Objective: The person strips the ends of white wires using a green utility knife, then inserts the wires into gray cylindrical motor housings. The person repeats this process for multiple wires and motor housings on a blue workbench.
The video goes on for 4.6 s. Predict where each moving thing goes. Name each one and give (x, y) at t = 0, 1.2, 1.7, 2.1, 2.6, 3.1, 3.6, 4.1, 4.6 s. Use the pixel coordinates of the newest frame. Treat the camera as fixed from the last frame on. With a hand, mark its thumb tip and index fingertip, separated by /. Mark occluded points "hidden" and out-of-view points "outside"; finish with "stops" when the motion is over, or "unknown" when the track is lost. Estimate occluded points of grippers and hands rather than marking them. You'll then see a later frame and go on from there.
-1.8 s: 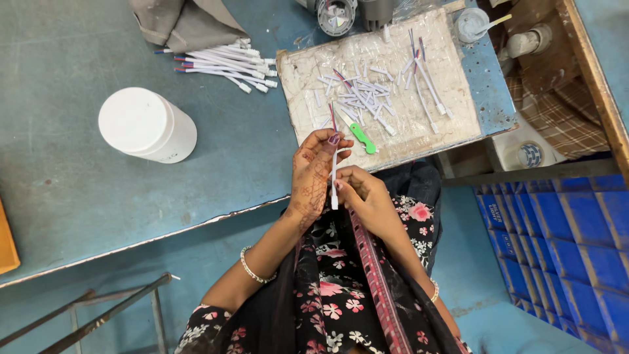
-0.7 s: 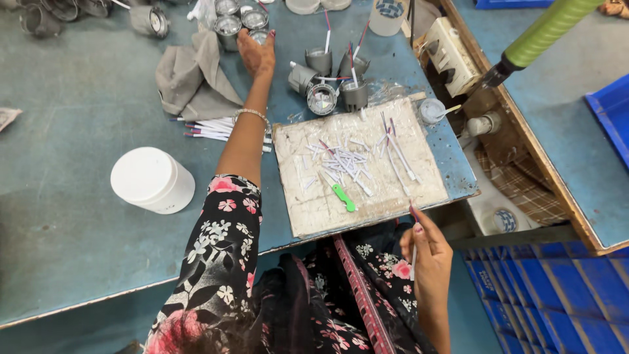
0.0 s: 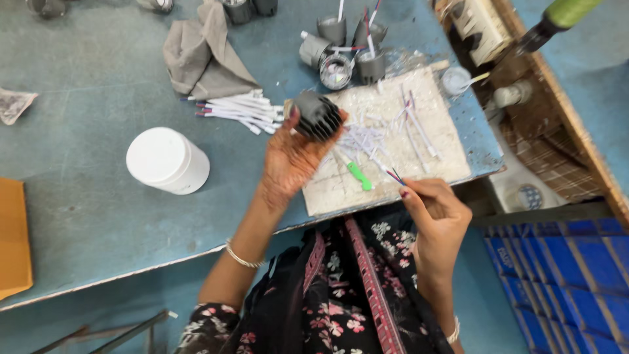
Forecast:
white wire with connector: (404, 185) (363, 201) (368, 209) (372, 207) (344, 206) (352, 214) (344, 209) (349, 204) (365, 193)
gray finned motor housing: (316, 115) (326, 170) (335, 180) (336, 179) (319, 174) (326, 186) (329, 191) (334, 187) (338, 176)
left hand: (293, 111)/(325, 112) (309, 171)/(335, 163) (317, 179)/(338, 173) (325, 184)/(339, 166) (307, 183)/(320, 160) (320, 197)/(325, 165) (324, 206)/(328, 171) (327, 201)/(328, 163) (339, 198)/(335, 148)
right hand: (405, 194)/(407, 184) (345, 191)/(350, 184) (351, 200)/(356, 195) (352, 199)/(355, 198) (344, 214)/(333, 188) (353, 216)/(355, 207) (348, 215)/(354, 210) (353, 209)/(369, 177) (373, 203)/(419, 158)

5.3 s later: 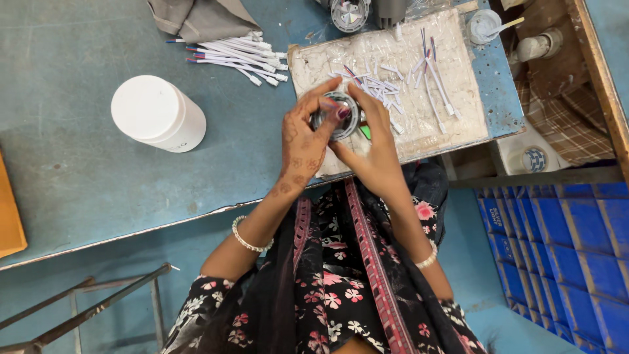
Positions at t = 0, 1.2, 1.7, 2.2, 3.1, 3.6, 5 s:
white wire with connector: (340, 110) (306, 0) stops
gray finned motor housing: (334, 115) (315, 20) stops
white wire with connector: (438, 86) (434, 83) (431, 76) (426, 76) (409, 132) (404, 133) (400, 162)
gray finned motor housing: hidden hidden hidden outside (347, 86) (353, 92) (367, 114)
left hand: (342, 109)/(340, 112) outside unknown
right hand: (338, 147)/(354, 95) (431, 88)/(439, 87) (433, 83)/(439, 84) (428, 80)/(431, 83) (402, 130)/(399, 121) (383, 126)/(390, 121) (384, 147)/(391, 137)

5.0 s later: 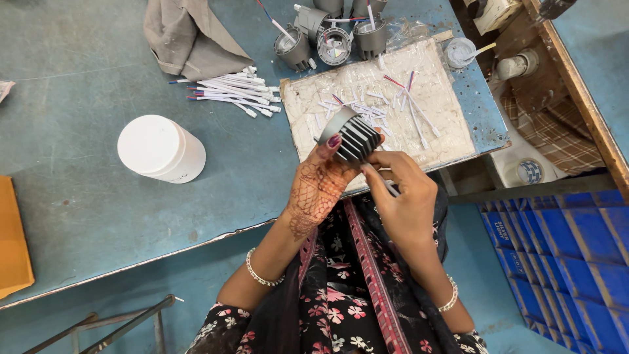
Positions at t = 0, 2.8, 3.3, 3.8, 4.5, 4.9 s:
white wire with connector: (385, 183) outside hidden hidden hidden hidden
gray finned motor housing: (350, 136) outside stops
white wire with connector: (417, 107) (409, 108) (413, 110) (432, 134) (347, 155) (412, 151)
right hand: (366, 169)/(372, 158) (413, 125)/(421, 113) (419, 125)/(423, 119) (446, 127)/(444, 120) (383, 147)/(372, 133) (406, 138)/(406, 133)

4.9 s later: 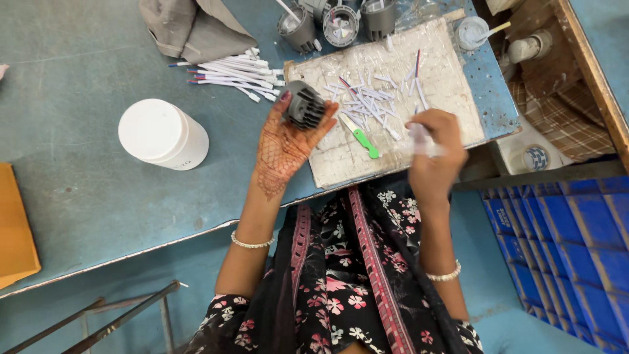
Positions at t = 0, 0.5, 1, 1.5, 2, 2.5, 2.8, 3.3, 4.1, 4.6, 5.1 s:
white wire with connector: (420, 141) (433, 152) (434, 149) (443, 153) (453, 154) (458, 153) (452, 171) (411, 181) (420, 152) (397, 156) (395, 144)
gray finned motor housing: (303, 105) (344, 129) (350, 131) (354, 130) (352, 127) (357, 127) (359, 127) (354, 126) (351, 125) (349, 119) (363, 124)
left hand: (285, 98)/(311, 96) (322, 118)/(350, 122) (333, 123)/(357, 124) (335, 121)/(361, 122) (339, 121)/(363, 120) (344, 123)/(362, 123) (345, 124)/(363, 124) (344, 123)/(360, 122) (343, 126)/(343, 111) (340, 126)/(338, 104) (340, 118)/(354, 95)
right hand: (412, 127)/(412, 122) (374, 146)/(384, 137) (381, 143)/(391, 135) (385, 142)/(398, 136) (388, 146)/(399, 138) (392, 143)/(402, 136) (385, 153)/(393, 146) (372, 157)/(369, 139) (373, 143)/(378, 132) (361, 146)/(362, 139) (423, 122)/(381, 103)

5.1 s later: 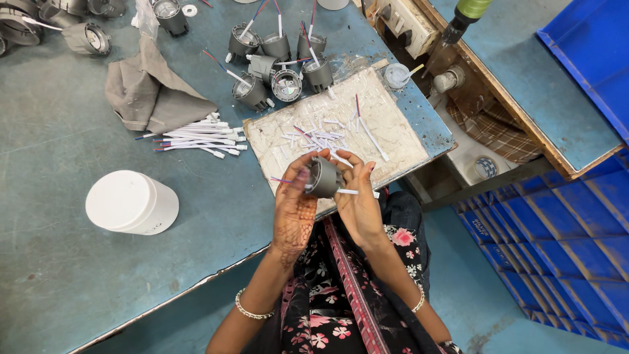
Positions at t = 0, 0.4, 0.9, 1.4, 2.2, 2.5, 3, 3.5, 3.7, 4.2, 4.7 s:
white wire with connector: (346, 192) (351, 195) (321, 180) (296, 175) (185, 99) (202, 53) (187, 36) stops
gray finned motor housing: (322, 178) (313, 181) (328, 173) (310, 186) (218, 106) (195, 54) (227, 45) stops
white wire with connector: (370, 133) (370, 133) (370, 133) (370, 133) (370, 133) (370, 133) (370, 133) (376, 130) (375, 127) (392, 124) (421, 119)
gray finned motor housing: (170, 17) (170, 17) (170, 17) (170, 17) hidden hidden hidden (166, 4) outside outside (326, 103)
left hand: (304, 175)/(313, 153) (297, 170)/(308, 151) (311, 174)/(324, 154) (276, 164)/(297, 156) (181, 85)/(200, 84) (182, 12)/(189, 6) outside outside outside (166, 14)/outside (271, 108)/(294, 91)
right hand: (374, 166)/(338, 155) (335, 182)/(320, 159) (341, 191)/(333, 157) (333, 193)/(317, 171) (324, 187)/(322, 158) (406, 133)/(406, 128) (381, 139)/(388, 135) (373, 142)/(380, 140) (373, 139)/(380, 138) (377, 120)/(382, 122) (420, 135)/(406, 123)

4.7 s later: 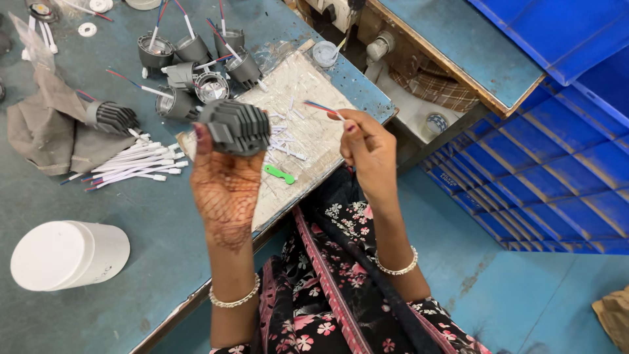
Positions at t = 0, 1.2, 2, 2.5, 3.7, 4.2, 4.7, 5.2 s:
white wire with connector: (337, 114) (300, 164) (284, 182) (306, 171) (308, 168) (296, 173) (286, 177) (281, 175)
gray finned motor housing: (234, 128) (262, 131) (259, 130) (269, 135) (281, 146) (281, 155) (286, 150) (264, 150)
left hand: (198, 134)/(219, 111) (239, 130)/(266, 117) (239, 132)/(259, 119) (245, 139)/(262, 125) (276, 147)/(271, 128) (292, 161)/(288, 150) (297, 156)/(294, 155) (284, 157)/(283, 155)
right hand: (348, 124)/(334, 115) (307, 157)/(310, 143) (293, 165)/(299, 157) (303, 166)/(307, 158) (313, 166)/(314, 155) (311, 172)/(317, 146) (322, 166)/(321, 135) (328, 178)/(327, 169)

